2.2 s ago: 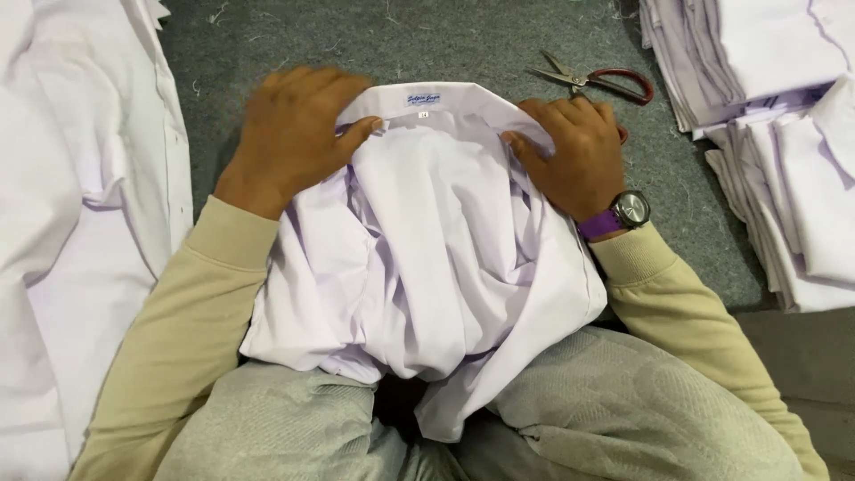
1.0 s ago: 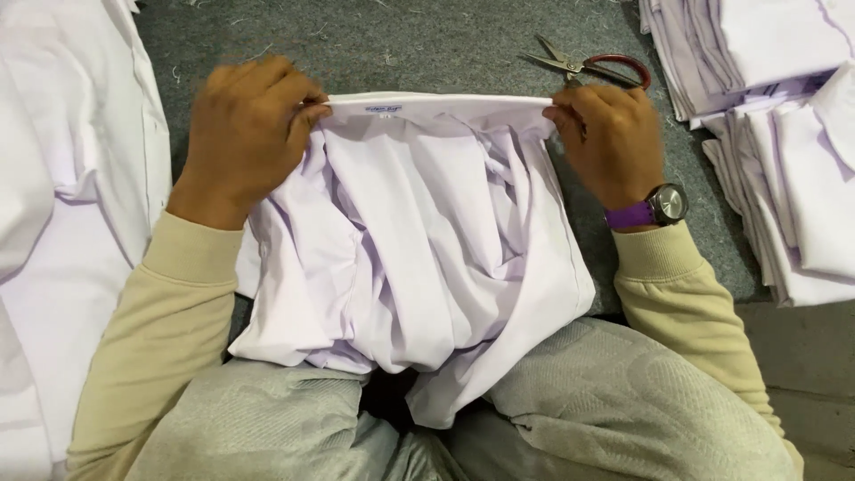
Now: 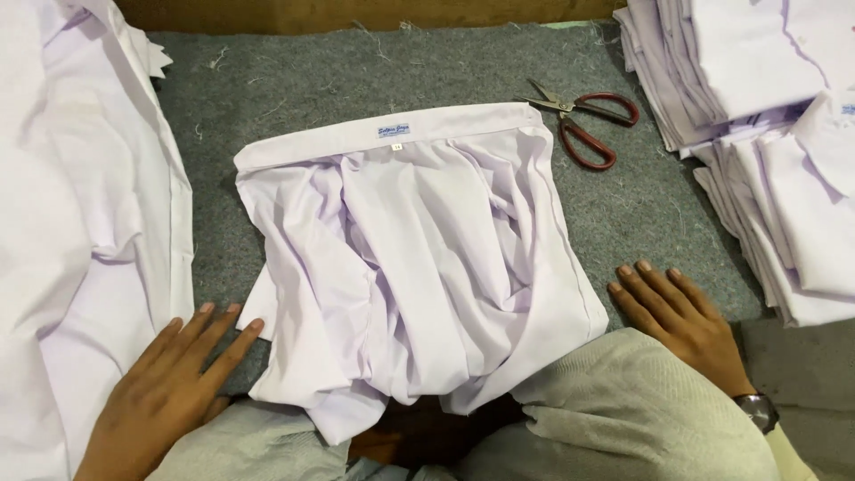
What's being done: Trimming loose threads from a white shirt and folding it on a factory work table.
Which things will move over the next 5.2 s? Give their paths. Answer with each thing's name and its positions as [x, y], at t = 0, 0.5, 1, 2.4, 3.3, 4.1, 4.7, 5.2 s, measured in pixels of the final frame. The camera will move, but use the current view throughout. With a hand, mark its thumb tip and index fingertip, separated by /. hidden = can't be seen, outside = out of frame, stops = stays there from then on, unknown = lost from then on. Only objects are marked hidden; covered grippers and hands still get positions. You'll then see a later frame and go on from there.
left hand: [213, 392]/[256, 325] [208, 377]/[258, 329] [219, 388]/[262, 330] [217, 392]/[255, 332] [212, 363]/[259, 321] [190, 356]/[258, 319] [213, 388]/[252, 313] [261, 245]/[244, 181]
right hand: [621, 337]/[614, 284] [636, 322]/[615, 284] [634, 313]/[613, 285] [634, 312]/[610, 282] [616, 328]/[614, 284] [616, 321]/[614, 285] [608, 334]/[613, 283] [639, 271]/[621, 252]

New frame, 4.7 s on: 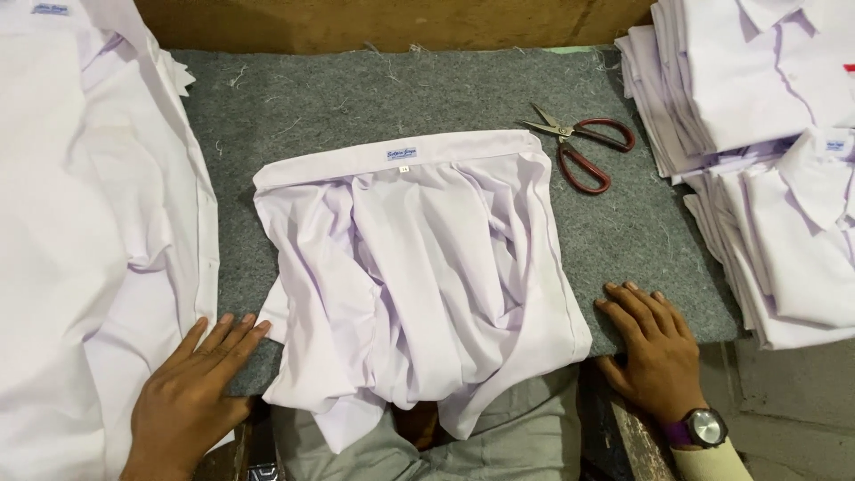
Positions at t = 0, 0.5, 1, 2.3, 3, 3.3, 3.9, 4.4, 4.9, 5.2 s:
white collared shirt: [418, 275] [418, 275] [416, 259] [420, 267] [420, 270] [418, 270] [418, 268] [414, 260] [418, 250] [407, 257]
left hand: [228, 390]/[264, 323] [275, 268]/[261, 208] [285, 122]/[280, 116] [310, 143]/[281, 102] [415, 172]/[407, 152] [360, 152]/[341, 142] [306, 146]/[281, 118] [285, 152]/[303, 110] [236, 108]/[237, 100] [194, 101]/[202, 99]
right hand: [595, 349]/[601, 302] [623, 295]/[608, 275] [504, 135]/[500, 119] [517, 112]/[532, 87] [419, 175]/[432, 143] [464, 147]/[478, 136] [527, 120]/[528, 115] [550, 128]/[538, 92] [541, 119]/[537, 95] [505, 131]/[487, 127]

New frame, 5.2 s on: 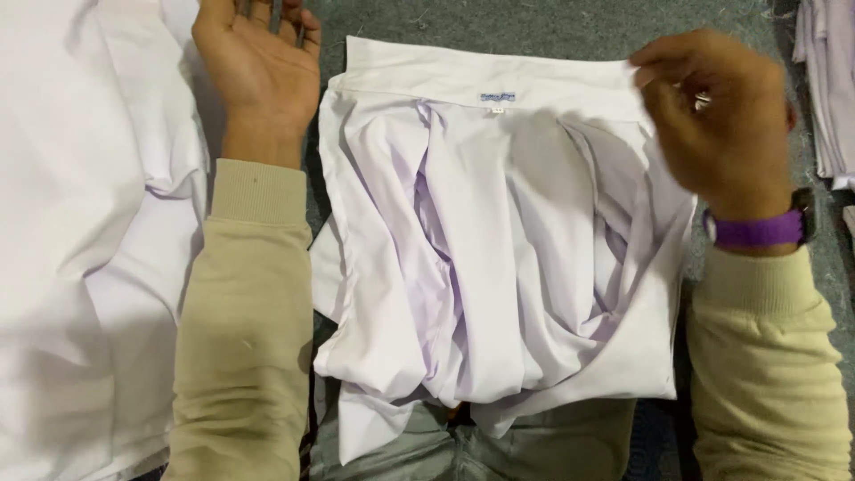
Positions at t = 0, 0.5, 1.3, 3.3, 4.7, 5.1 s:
left hand: outside outside [388, 18]/[381, 40] unknown
right hand: [650, 88]/[628, 78] [325, 227]/[327, 220] [282, 276]/[271, 270] [325, 314]/[318, 306] [682, 114]/[688, 160] [677, 66]/[697, 67]

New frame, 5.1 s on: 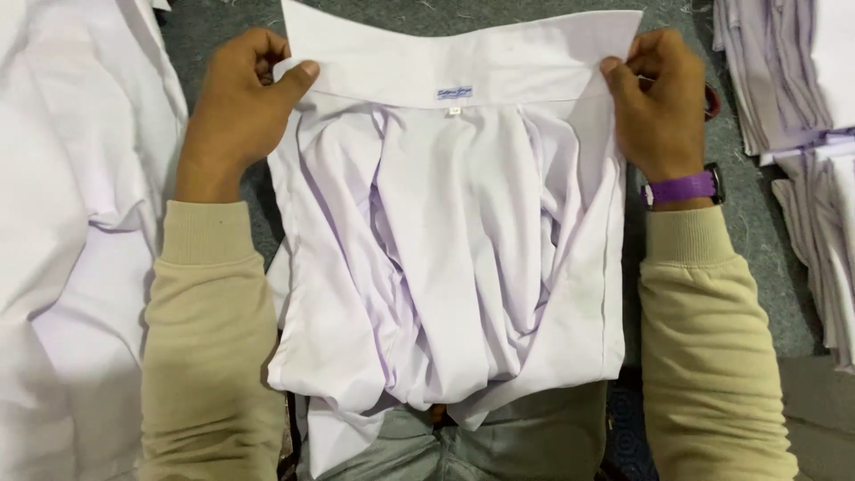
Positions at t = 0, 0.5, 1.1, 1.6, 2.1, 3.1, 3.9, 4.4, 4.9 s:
white collared shirt: [448, 234] [459, 240] [457, 229] [463, 231] [462, 234] [462, 241] [466, 238] [470, 227] [470, 240]
left hand: [310, 64]/[295, 71] [333, 69]/[313, 6] [312, 52]/[307, 31] [339, 67]/[323, 65] [335, 81]/[330, 66] [318, 90]/[302, 82] [301, 31]/[327, 43] [312, 26]/[297, 28] [393, 66]/[384, 48]
right hand: [608, 60]/[625, 61] [611, 76]/[606, 52] [622, 69]/[632, 59] [635, 66]/[639, 71] [625, 70]/[619, 68] [617, 96]/[627, 98] [626, 74]/[632, 82] [656, 42]/[668, 50] [589, 85]/[590, 87]

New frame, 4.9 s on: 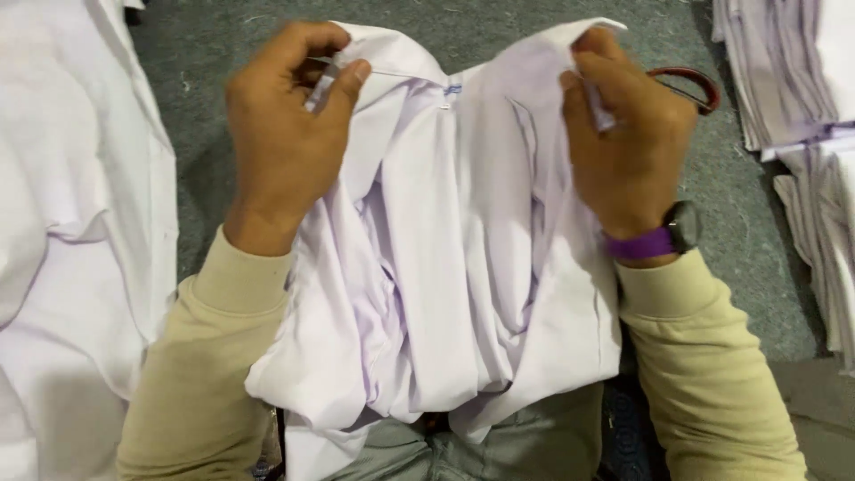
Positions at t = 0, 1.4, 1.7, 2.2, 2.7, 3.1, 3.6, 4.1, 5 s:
left hand: [361, 62]/[349, 42] [323, 84]/[300, 78] [338, 83]/[313, 53] [367, 97]/[328, 82] [333, 91]/[305, 59] [281, 89]/[253, 92] [341, 75]/[327, 66] [389, 111]/[393, 84] [451, 144]/[442, 130]
right hand: [574, 78]/[574, 81] [588, 83]/[605, 72] [597, 77]/[617, 69] [568, 85]/[580, 75] [574, 87]/[583, 68] [600, 90]/[604, 106] [595, 69]/[593, 81] [497, 126]/[498, 129] [461, 144]/[466, 125]

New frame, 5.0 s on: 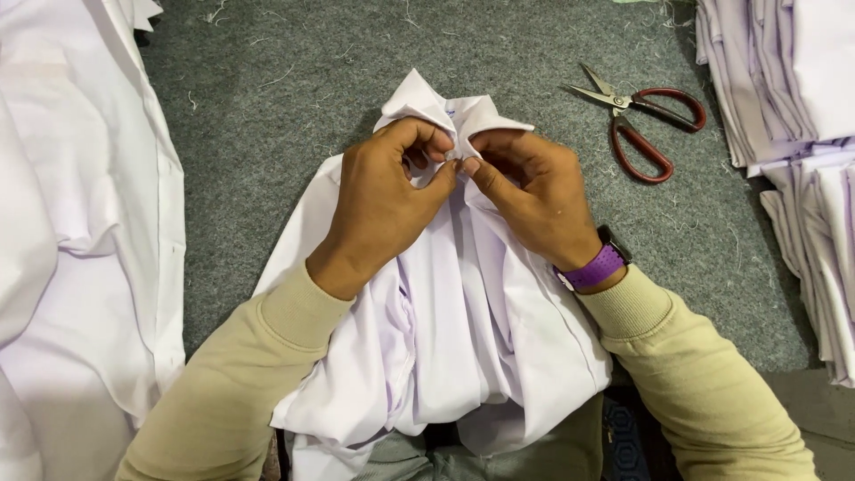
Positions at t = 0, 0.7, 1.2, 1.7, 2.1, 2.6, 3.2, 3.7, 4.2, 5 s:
left hand: [458, 163]/[449, 150] [447, 168]/[440, 161] [457, 165]/[440, 160] [452, 172]/[450, 160] [443, 169]/[448, 161] [458, 166]/[464, 144] [460, 151]/[464, 135] [463, 152]/[465, 137] [469, 151]/[467, 136] [467, 149]/[471, 142]
right hand: [466, 163]/[471, 145] [477, 174]/[474, 171] [482, 183]/[481, 177] [488, 162]/[489, 157] [464, 169]/[476, 183] [471, 158]/[483, 178] [469, 149]/[468, 164] [477, 148]/[477, 157] [474, 151]/[471, 163] [472, 151]/[473, 169]

